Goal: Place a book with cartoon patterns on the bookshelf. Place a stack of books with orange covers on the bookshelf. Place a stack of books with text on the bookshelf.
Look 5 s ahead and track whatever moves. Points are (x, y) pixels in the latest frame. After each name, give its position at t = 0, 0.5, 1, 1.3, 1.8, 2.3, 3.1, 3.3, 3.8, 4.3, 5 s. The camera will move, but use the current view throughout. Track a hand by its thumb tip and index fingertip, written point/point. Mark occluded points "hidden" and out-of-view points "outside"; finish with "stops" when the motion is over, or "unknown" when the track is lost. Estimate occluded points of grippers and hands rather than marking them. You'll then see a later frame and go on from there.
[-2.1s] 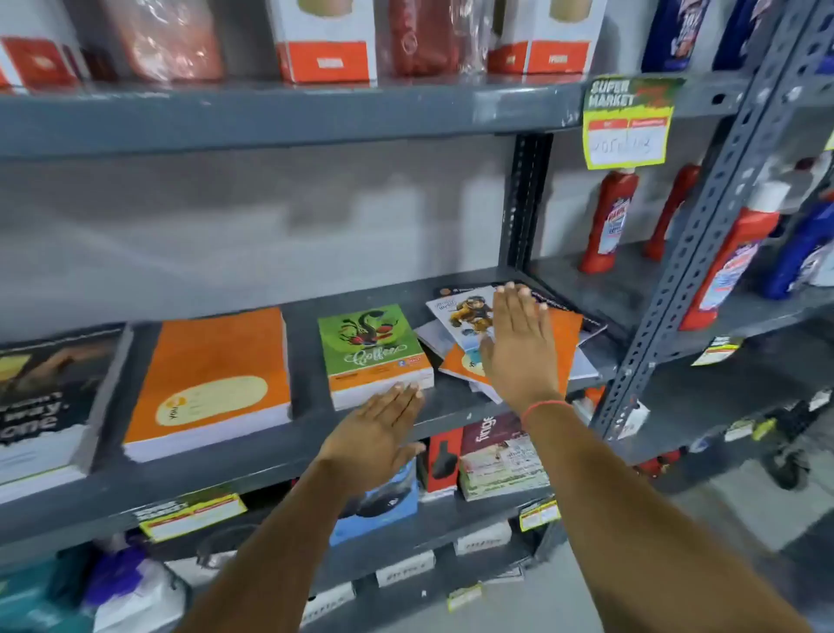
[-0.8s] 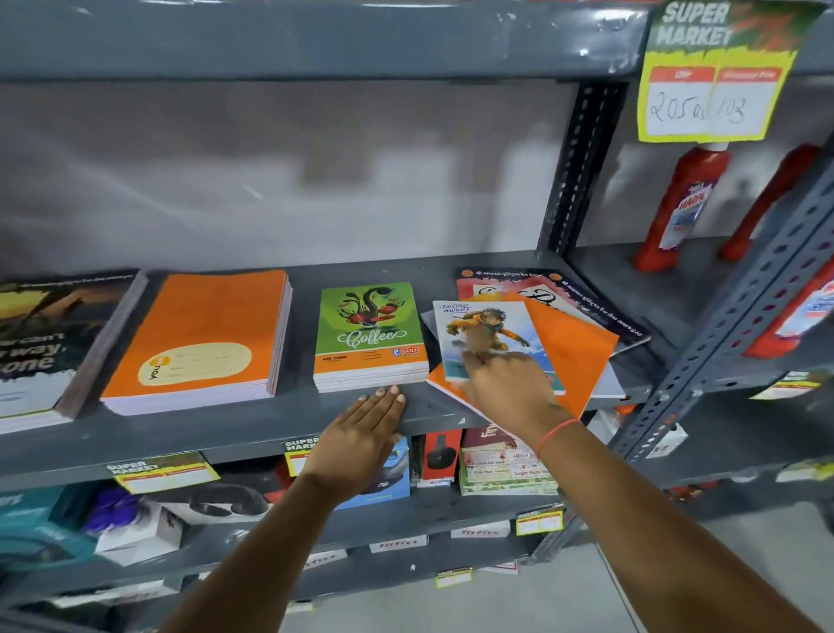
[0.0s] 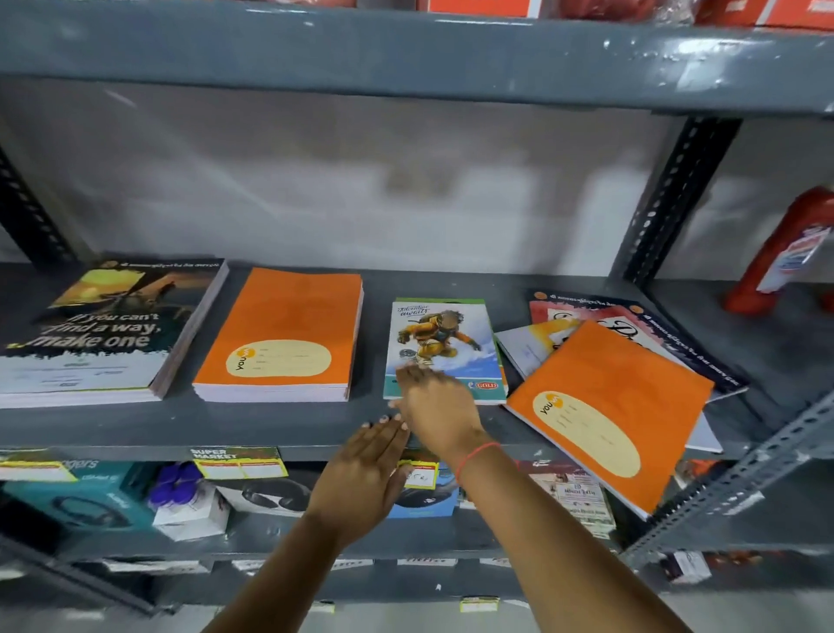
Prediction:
orange notebook: (610, 410) (611, 408) (671, 369) (556, 308) (281, 328) (276, 329) (289, 335) stops
"Present is a gift" notebook: (632, 337) (632, 337) (632, 337) (632, 337) (632, 337) (632, 337) (652, 372) (651, 373) (575, 323) (221, 301) (171, 332)
left hand: (409, 455)/(401, 436) (567, 437)/(563, 464) (572, 390)/(584, 392) (459, 339)/(477, 338) (188, 367)/(200, 371) (335, 344)/(330, 315) (525, 350)/(514, 337) (546, 351)/(528, 339) (502, 331)/(499, 327) (52, 349)/(2, 353) outside
right hand: (396, 412)/(405, 379) (654, 461)/(666, 485) (729, 412)/(721, 398) (603, 344)/(607, 332) (319, 353)/(331, 363) (431, 317)/(440, 313) (604, 440)/(631, 434) (660, 443)/(669, 439) (652, 390)/(656, 374) (252, 359)/(278, 353) (140, 359)/(161, 348)

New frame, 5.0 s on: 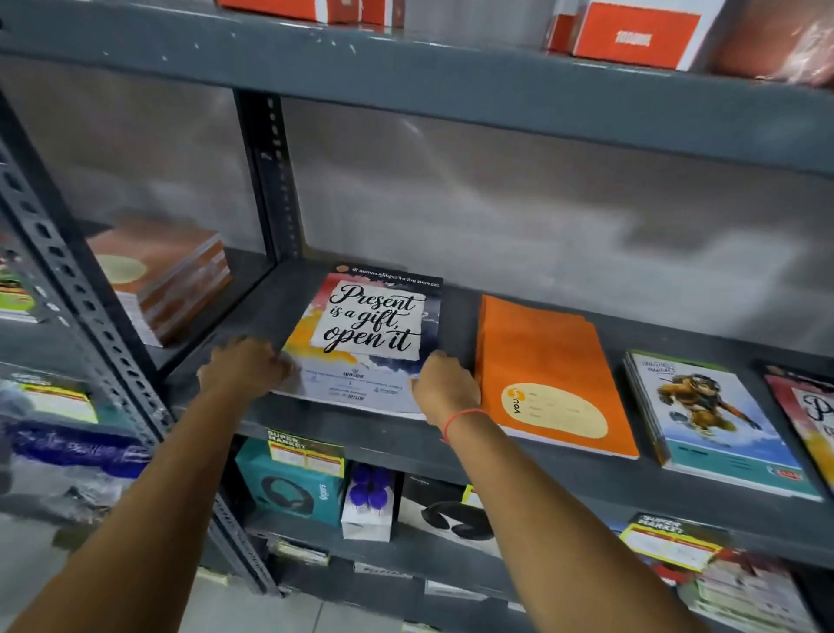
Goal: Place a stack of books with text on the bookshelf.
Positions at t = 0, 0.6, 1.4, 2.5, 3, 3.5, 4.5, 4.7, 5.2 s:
"Present is a gift" notebook: (367, 337) (336, 312) (336, 312) (336, 312) hidden hidden hidden hidden hidden
"Present is a gift" notebook: (808, 411) (808, 411) outside (560, 319) (359, 337) stops
left hand: (290, 365)/(269, 363) (514, 353)/(498, 333) outside (439, 352)/(459, 348) (283, 372)/(284, 361) (279, 347)/(286, 337) (283, 368)/(287, 339) (288, 406)/(286, 357) (284, 392)/(284, 354)
right hand: (423, 375)/(432, 366) (629, 341)/(626, 339) outside (600, 382)/(639, 385) (408, 396)/(415, 403) (433, 367)/(439, 358) (406, 390)/(437, 357) (395, 421)/(432, 369) (409, 409)/(429, 373)

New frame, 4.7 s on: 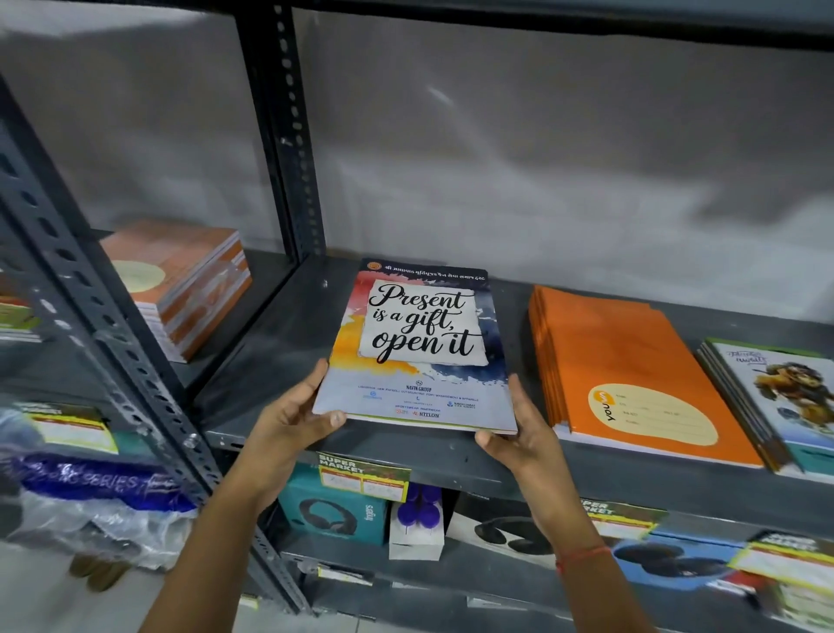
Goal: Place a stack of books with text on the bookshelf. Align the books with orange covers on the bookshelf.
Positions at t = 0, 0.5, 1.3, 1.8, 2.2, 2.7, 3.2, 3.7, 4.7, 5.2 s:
left hand: (341, 425)/(336, 368) (333, 408)/(329, 364) (335, 401)/(326, 370) (334, 389)/(325, 362) (331, 397)/(325, 364) (330, 390)/(322, 362) (603, 432)/(551, 384) (598, 436)/(570, 390) (569, 424)/(553, 395) (568, 425)/(556, 396)
right hand: (469, 437)/(502, 373) (484, 422)/(499, 378) (481, 415)/(496, 381) (490, 408)/(502, 377) (490, 409)/(502, 378) (499, 416)/(508, 379) (743, 434)/(769, 406) (716, 458)/(721, 406) (717, 444)/(724, 407) (719, 451)/(725, 417)

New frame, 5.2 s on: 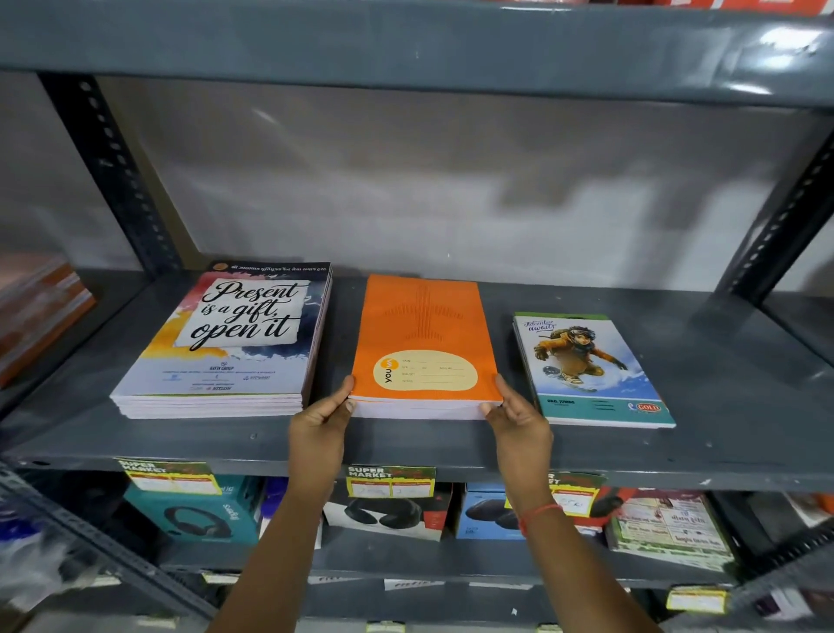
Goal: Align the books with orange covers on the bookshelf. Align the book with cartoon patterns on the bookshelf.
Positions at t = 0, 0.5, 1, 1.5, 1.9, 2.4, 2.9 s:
cartoon snowboarder notebook: (586, 367) (586, 367) (586, 367) (570, 365) (565, 362) (566, 356) (570, 355)
left hand: (353, 403)/(348, 378) (355, 405)/(349, 382) (567, 434)/(553, 386) (559, 418)/(532, 380) (551, 411)/(534, 382) (547, 407)/(530, 387) (545, 402)/(532, 387)
right hand: (482, 409)/(495, 379) (484, 406)/(496, 377) (699, 411)/(723, 391) (651, 424)/(661, 381) (650, 417)/(652, 382) stops

